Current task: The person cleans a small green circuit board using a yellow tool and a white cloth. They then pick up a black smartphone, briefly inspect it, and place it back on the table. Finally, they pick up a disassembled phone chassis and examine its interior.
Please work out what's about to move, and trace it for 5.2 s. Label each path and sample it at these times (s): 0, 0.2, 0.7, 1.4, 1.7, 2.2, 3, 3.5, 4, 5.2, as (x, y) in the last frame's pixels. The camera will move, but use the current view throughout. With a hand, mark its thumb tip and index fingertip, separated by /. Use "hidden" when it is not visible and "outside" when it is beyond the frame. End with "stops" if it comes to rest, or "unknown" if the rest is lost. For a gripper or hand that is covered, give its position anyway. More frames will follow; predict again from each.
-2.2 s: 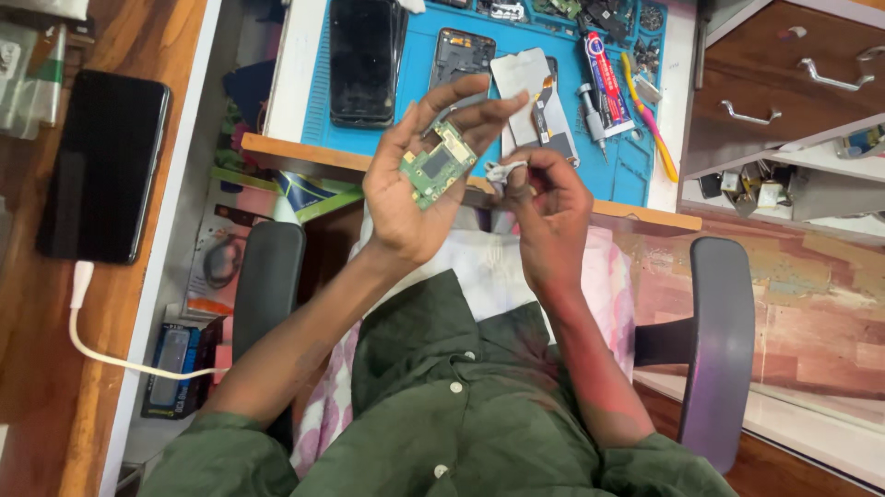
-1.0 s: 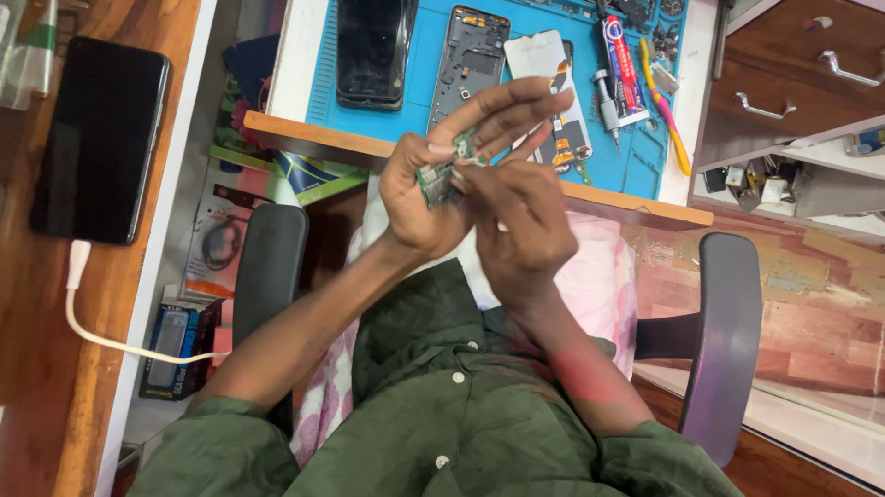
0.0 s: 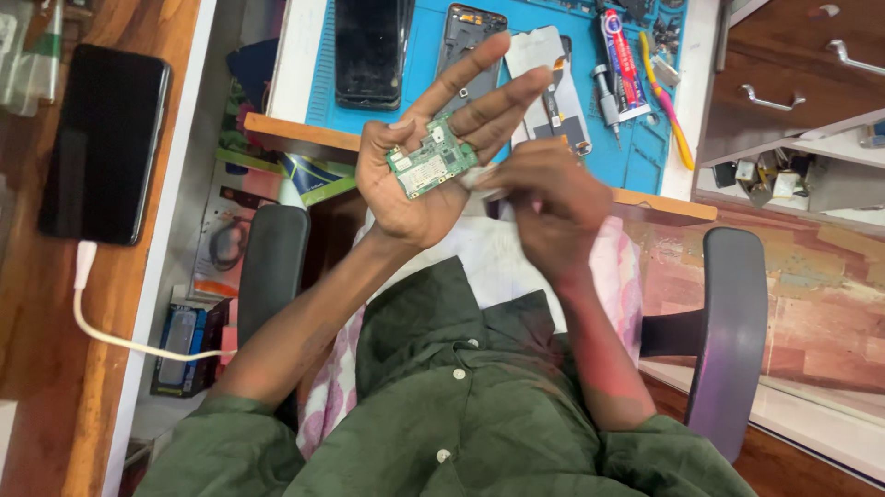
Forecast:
small green circuit board: (431, 159) (432, 155) (433, 162) (425, 150) (438, 151) (428, 146) (421, 155) (429, 139) (425, 137) (466, 114)
white cleaning cloth: (484, 184) (521, 162) (456, 164) (444, 161) (443, 161) (428, 155) (442, 95) (429, 153) (410, 154) (470, 162)
left hand: (402, 123)/(497, 52) (394, 116)/(500, 48) (410, 110)/(518, 63) (357, 75)/(502, 68) (383, 79)/(497, 58) (383, 80)/(482, 56) (406, 94)/(466, 30) (403, 80)/(476, 23) (366, 70)/(487, 48) (385, 96)/(400, 34)
right hand: (507, 181)/(498, 173) (538, 158)/(547, 146) (470, 184)/(474, 160) (434, 195)/(438, 143) (439, 214)/(442, 145) (432, 207)/(439, 145) (431, 179)/(435, 122) (449, 171)/(435, 151) (436, 164)/(423, 149) (484, 135)/(468, 130)

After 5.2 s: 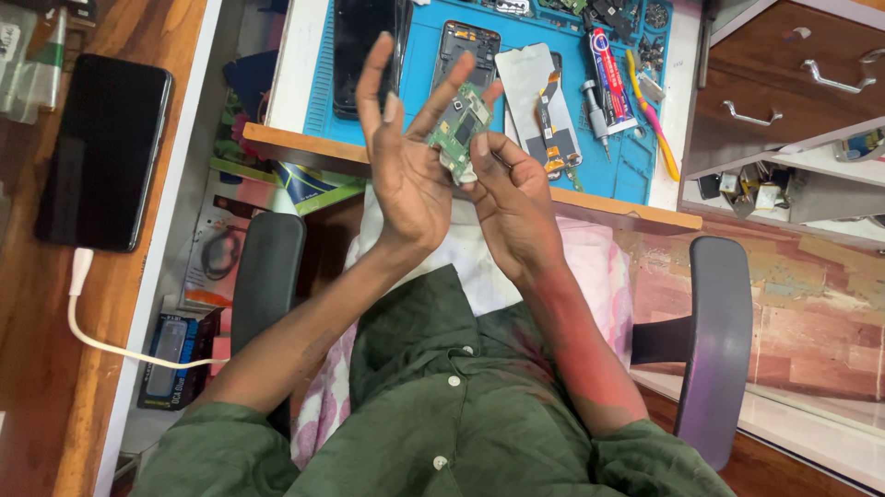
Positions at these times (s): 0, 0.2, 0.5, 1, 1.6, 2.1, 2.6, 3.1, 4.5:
small green circuit board: (460, 127) (435, 154) (429, 151) (425, 174) (429, 169) (413, 132) (472, 126) (474, 112) (474, 112)
white cleaning cloth: (465, 173) (453, 202) (478, 146) (416, 143) (464, 150) (443, 157) (716, 92) hidden (668, 84)
black smartphone: (105, 153) (105, 153) (105, 153) (105, 153) (105, 153) (105, 153) (105, 153) (105, 153) (185, 124)
white charging cable: (102, 347) (102, 347) (102, 347) (102, 347) (102, 347) (102, 347) (102, 347) (102, 347) (175, 323)
left hand: (383, 111)/(397, 52) (360, 98)/(454, 82) (357, 93)/(459, 80) (391, 111)/(473, 109) (395, 96)/(455, 91) (374, 71)/(440, 78) (474, 61)/(498, 64) (434, 69)/(425, 52) (190, 233)/(162, 227)
right hand: (478, 147)/(462, 142) (463, 163)/(458, 158) (492, 155)/(499, 136) (460, 183)/(435, 154) (491, 147)/(483, 137) (453, 168)/(447, 158) (689, 91)/(699, 98) (646, 70)/(672, 53) (197, 132)/(263, 39)

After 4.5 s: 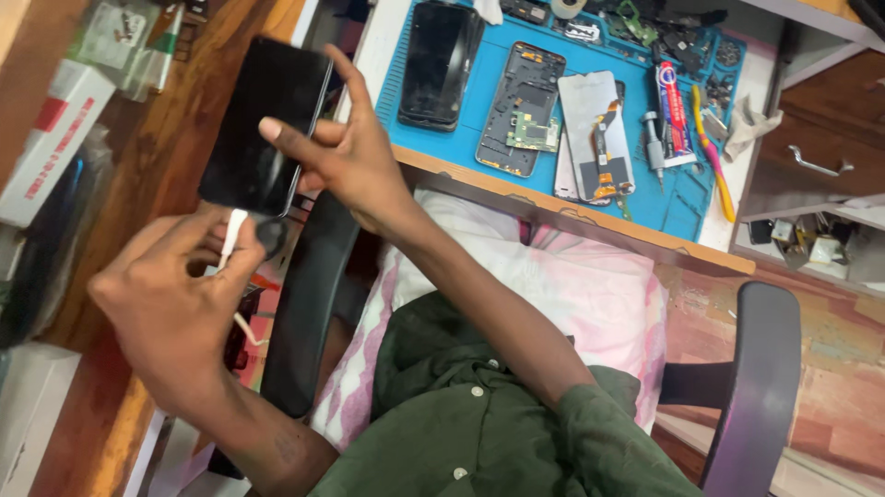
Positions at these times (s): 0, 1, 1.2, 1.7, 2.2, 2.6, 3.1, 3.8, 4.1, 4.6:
black smartphone: (267, 127) (431, 72) (430, 83) (439, 92) (448, 89) (451, 91) (461, 84) (243, 152) (197, 169) (178, 169)
white charging cable: (232, 306) (406, 183) (407, 186) (415, 196) (409, 200) (406, 200) (367, 253) (168, 358) stops
left hand: (250, 223)/(227, 216) (410, 198)/(404, 165) (418, 199)/(406, 161) (425, 206)/(415, 174) (420, 206)/(399, 173) (416, 206)/(380, 169) (427, 215)/(387, 158) (244, 245)/(125, 178) (203, 246)/(110, 199) (210, 242)/(106, 213)
right hand: (269, 132)/(335, 50) (472, 34)/outside (472, 37)/outside (479, 33)/outside (490, 42)/(470, 32) (469, 51)/(460, 45) (518, 33)/(493, 17) (265, 157)/(260, 132) (228, 171)/(227, 158) (292, 157)/(265, 153)

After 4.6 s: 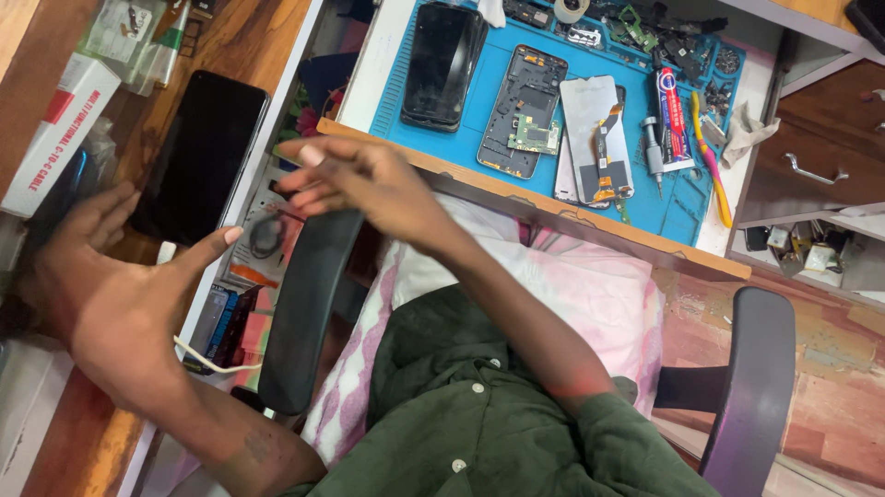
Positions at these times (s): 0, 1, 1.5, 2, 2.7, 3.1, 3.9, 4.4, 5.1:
black smartphone: (202, 160) (204, 139) (205, 142) (305, 148) (342, 142) (319, 137) (194, 149) (194, 159) (197, 161)
left hand: (231, 234)/(130, 202) (245, 178)/(154, 106) (249, 184)/(158, 117) (349, 197)/(224, 95) (370, 186)/(293, 105) (355, 180)/(265, 104) (235, 176)/(174, 137) (243, 185)/(186, 155) (240, 188)/(131, 116)
right hand: (316, 151)/(287, 147) (648, 13)/(602, 9) (753, 15)/(699, 12) (371, 168)/(368, 161) (342, 157)/(347, 175) (366, 154)/(361, 199) (484, 76)/(437, 73) (677, 32)/(593, 17) (782, 42)/(695, 25)

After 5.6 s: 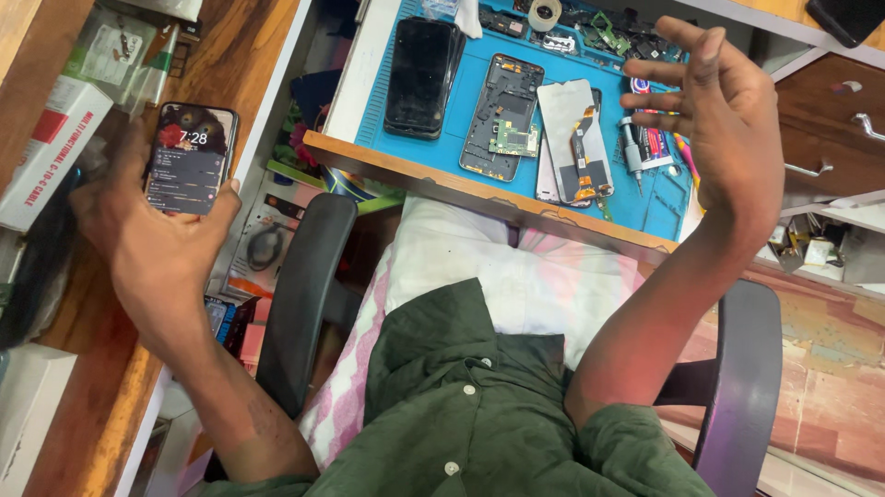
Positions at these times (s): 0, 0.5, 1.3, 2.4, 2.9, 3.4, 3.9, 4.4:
phone display panel with flex cable: (574, 141) (574, 141) (563, 127) (574, 133) (578, 132) (545, 125) (472, 77) (445, 69)
grey and black phone chassis: (545, 178) (545, 178) (545, 178) (545, 178) (545, 178) (545, 178) (545, 178) (563, 132)
left hand: (229, 197)/(140, 132) (230, 190)/(136, 125) (553, 241)/(559, 225) (534, 169)/(527, 168) (534, 174)/(528, 173) (544, 129)/(546, 107) (459, 66)/(483, 44) (428, 44)/(473, 48)
right hand: (711, 36)/(665, 26) (649, 73)/(644, 54) (562, 135)/(594, 98) (568, 141)/(607, 112) (596, 129)/(610, 128) (574, 145)/(581, 119) (557, 154)/(545, 139) (565, 156)/(593, 118)

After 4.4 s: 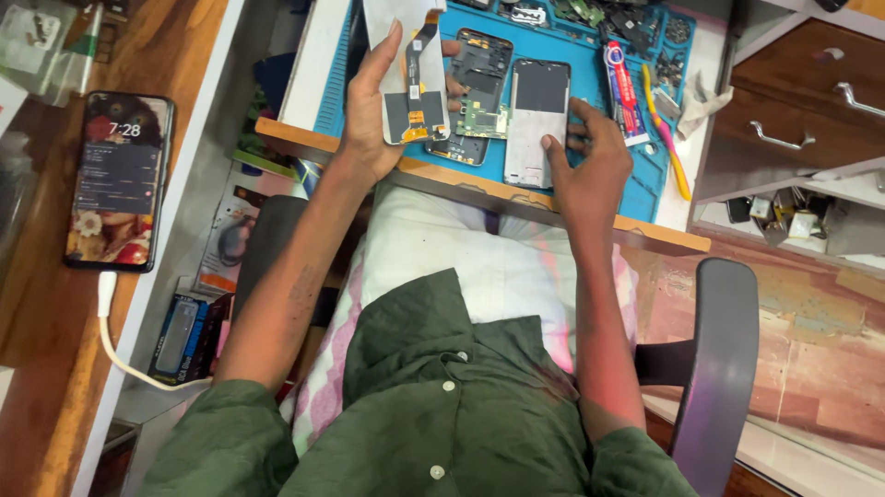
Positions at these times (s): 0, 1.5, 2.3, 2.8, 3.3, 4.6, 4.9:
phone display panel with flex cable: (407, 58) (473, 100) (467, 69) (467, 69) (467, 69) hidden hidden
grey and black phone chassis: (536, 123) (727, 110) (487, 112) (504, 135) (517, 153) (480, 141) (477, 143)
left hand: (392, 30)/(442, 32) (469, 110)/(449, 53) (440, 75)/(484, 58) (440, 89)/(485, 45) (488, 142)/(489, 55) (421, 105)/(515, 117) (418, 111)/(518, 120)
right hand: (546, 145)/(573, 103) (729, 147)/(733, 114) (571, 119)/(567, 107) (599, 131)/(617, 121) (661, 117)/(634, 135) (515, 186)/(565, 190) (512, 187)/(553, 206)

